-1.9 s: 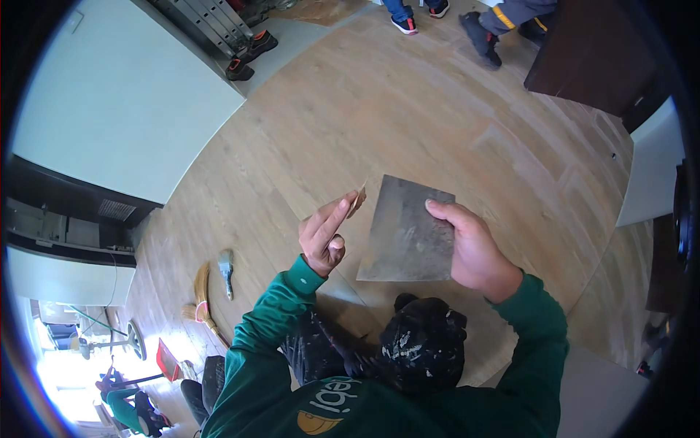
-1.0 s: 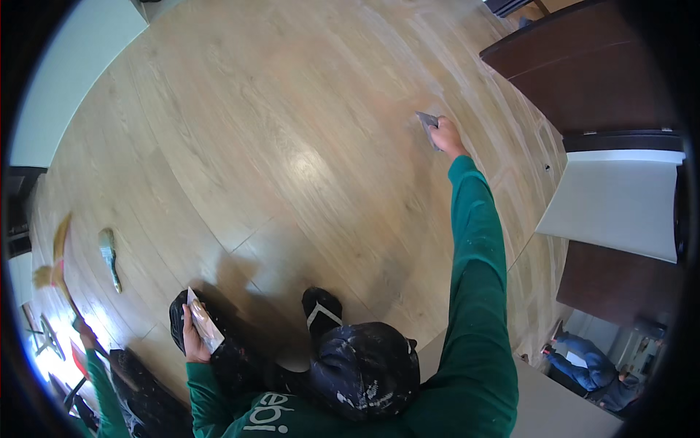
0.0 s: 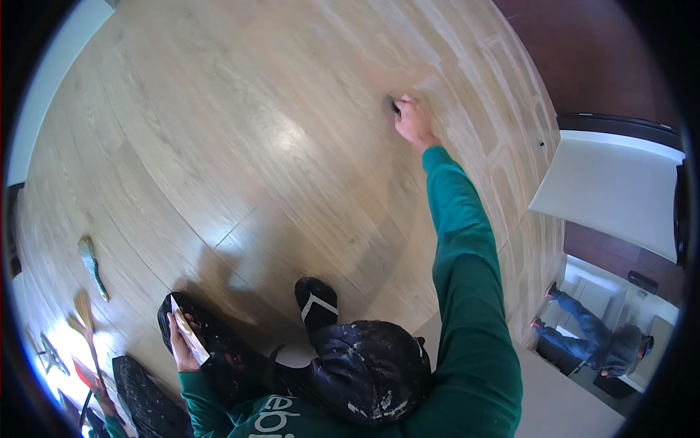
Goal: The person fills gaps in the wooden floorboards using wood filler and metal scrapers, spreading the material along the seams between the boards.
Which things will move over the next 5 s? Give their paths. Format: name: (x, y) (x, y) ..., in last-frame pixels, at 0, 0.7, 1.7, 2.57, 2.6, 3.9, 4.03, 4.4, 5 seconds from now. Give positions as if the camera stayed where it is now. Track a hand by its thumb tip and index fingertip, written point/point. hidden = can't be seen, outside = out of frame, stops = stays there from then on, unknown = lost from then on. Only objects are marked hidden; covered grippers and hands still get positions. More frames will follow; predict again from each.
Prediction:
rectangular metal scraper: (394, 105) (402, 113) (468, 246) (371, 270) (367, 270) (414, 278) (438, 255) (456, 244) (431, 213)
metal scraper with wood filler: (189, 332) (187, 331) (186, 298) (202, 286) (199, 281) (280, 248) (240, 260) (181, 259) (174, 271)
left hand: (167, 316)/(177, 308) (166, 315)/(177, 308) (158, 281)/(177, 267) (182, 257)/(203, 243) (178, 257)/(200, 241) (275, 261)/(276, 236) (212, 242)/(228, 230) (152, 250)/(170, 232) (145, 262)/(162, 245)
right hand: (400, 115)/(397, 107) (414, 121)/(399, 111) (466, 253)/(464, 240) (363, 284)/(368, 264) (364, 286)/(369, 268) (442, 263)/(425, 249) (453, 253)/(446, 238) (462, 239)/(459, 241) (443, 203)/(444, 204)

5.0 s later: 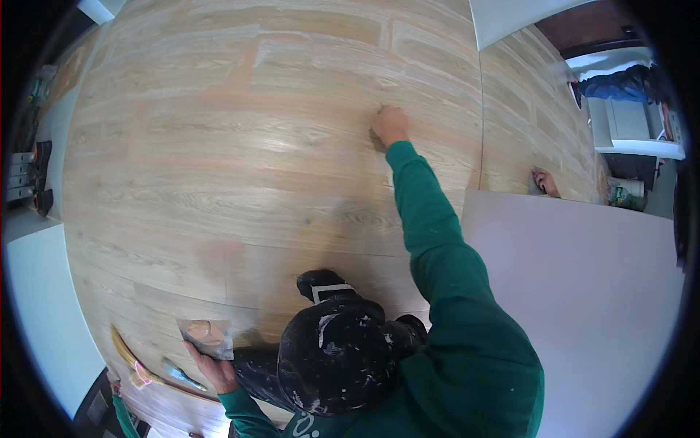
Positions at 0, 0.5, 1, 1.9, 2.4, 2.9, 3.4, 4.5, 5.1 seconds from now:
rectangular metal scraper: (377, 132) (264, 151) (257, 239) (253, 215) (242, 270) (236, 279) (256, 287) (458, 229) (446, 219)
metal scraper with wood filler: (208, 337) (204, 335) (213, 299) (243, 290) (230, 285) (154, 319) (208, 303) (209, 329) (201, 326)
left hand: (183, 345)/(191, 327) (179, 338)/(187, 316) (179, 284)/(200, 264) (216, 294)/(232, 288) (184, 273)/(214, 245) (154, 350)/(148, 310) (210, 305)/(197, 293) (190, 330)/(194, 317) (182, 324)/(188, 311)
right hand: (378, 115)/(383, 115) (275, 171)/(264, 153) (274, 267)/(243, 252) (275, 191)/(260, 177) (272, 279)/(243, 295) (242, 240)/(220, 238) (260, 258)/(241, 258) (468, 226)/(461, 215) (448, 220)/(445, 212)

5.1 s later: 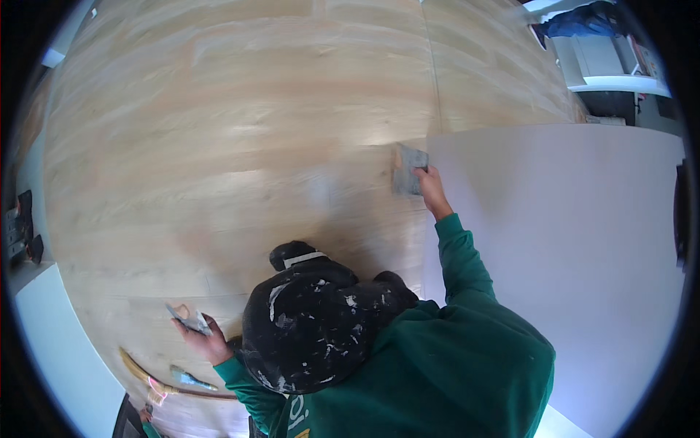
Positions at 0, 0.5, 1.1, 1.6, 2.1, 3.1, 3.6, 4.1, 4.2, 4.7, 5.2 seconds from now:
rectangular metal scraper: (410, 170) (355, 155) (394, 156) (382, 178) (240, 165) (372, 169) (425, 162) (422, 159) (426, 159) (422, 157) (378, 161)
metal scraper with wood filler: (189, 319) (191, 324) (193, 325) (203, 281) (224, 212) (209, 274) (202, 310) (201, 312) (201, 311) (203, 316) hidden
left hand: (172, 320)/(175, 307) (175, 328)/(179, 314) (176, 326)/(178, 312) (177, 281)/(184, 260) (178, 195)/(210, 174) (182, 279)/(194, 260) (180, 318)/(187, 299) stops
right hand: (412, 170)/(407, 163) (363, 168)/(351, 152) (401, 171)/(392, 152) (395, 188)/(383, 168) (266, 185)/(237, 183) (386, 150)/(369, 148) (424, 159)/(430, 160) (419, 158)/(423, 161) (424, 158)/(429, 162) (423, 157)/(428, 160) (384, 160)/(389, 162)

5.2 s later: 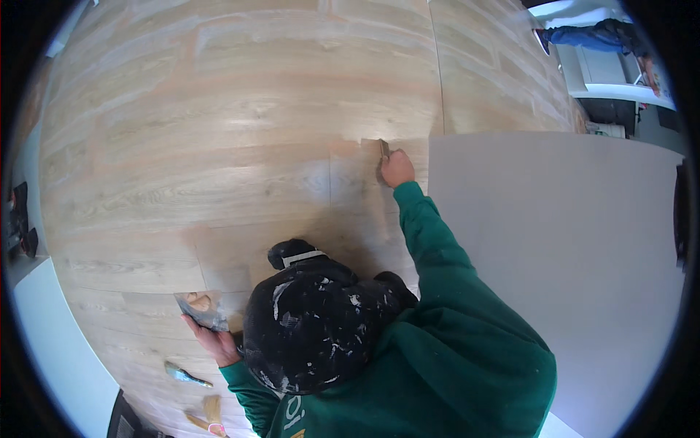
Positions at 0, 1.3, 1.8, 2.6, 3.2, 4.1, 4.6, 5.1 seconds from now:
rectangular metal scraper: (384, 157) (334, 137) (349, 163) (182, 191) (172, 302) (437, 157) (428, 152) (331, 132)
metal scraper with wood filler: hidden (206, 312) (209, 305) (184, 259) (136, 301) (196, 302) (200, 306) (201, 304)
right hand: (390, 156)/(395, 158) (333, 147)/(336, 147) (350, 167)/(346, 161) (211, 192)/(174, 203) (149, 267)/(144, 276) (437, 152)/(443, 155) (428, 145)/(434, 144) (332, 138)/(335, 138)

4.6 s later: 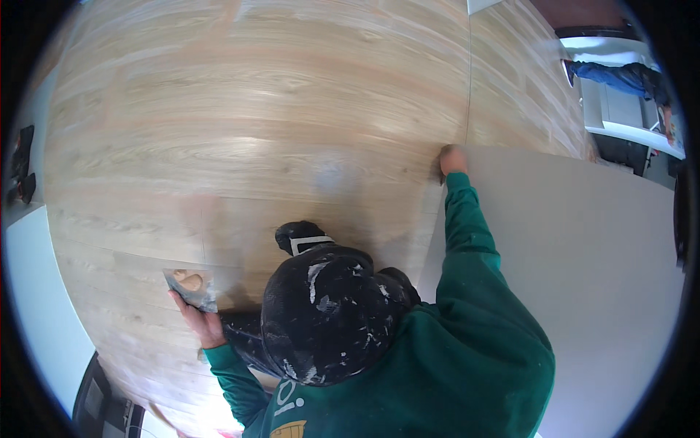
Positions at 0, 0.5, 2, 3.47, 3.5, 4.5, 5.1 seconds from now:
rectangular metal scraper: (443, 162) (354, 127) (196, 124) outside outside (363, 136) (346, 194)
metal scraper with wood filler: (191, 288) (194, 287) (177, 217) (165, 406) (174, 395) (174, 333) (173, 321)
left hand: (168, 292)/(177, 272) (169, 293)/(177, 271) (139, 216)/(165, 215) (187, 405)/(163, 415) (195, 396)/(169, 399) (150, 329)/(153, 310) (149, 320)/(153, 299)
right hand: (444, 155)/(450, 155) (354, 133)/(356, 134) (214, 92)/(207, 84) outside/(197, 431) outside/(212, 420) (375, 140)/(368, 135) (363, 203)/(353, 190)

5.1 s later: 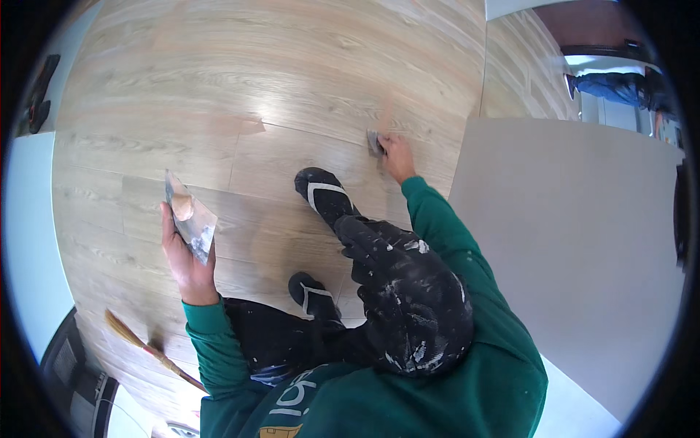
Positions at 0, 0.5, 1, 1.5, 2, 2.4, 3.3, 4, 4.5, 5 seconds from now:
rectangular metal scraper: (375, 143) (394, 104) (369, 162) (376, 150) (395, 107) (385, 115) (357, 254) (335, 146) outside (483, 311)
metal scraper with wood filler: (190, 218) (195, 219) (198, 213) (194, 216) (196, 215) (201, 211) (276, 171) (89, 345) (260, 371) (113, 377)
left hand: (163, 209)/(175, 189) (168, 205)/(179, 190) (169, 200)/(183, 180) (167, 206)/(180, 189) (169, 202)/(182, 190) (174, 199)/(189, 186) (222, 115)/(299, 95) unknown
right hand: (389, 153)/(381, 140) (404, 107)/(399, 98) (380, 174)/(378, 156) (386, 163)/(382, 146) (407, 110)/(401, 99) (395, 125)/(391, 112) (387, 250)/(345, 273) (562, 101)/(452, 22) outside (600, 304)/(549, 236)

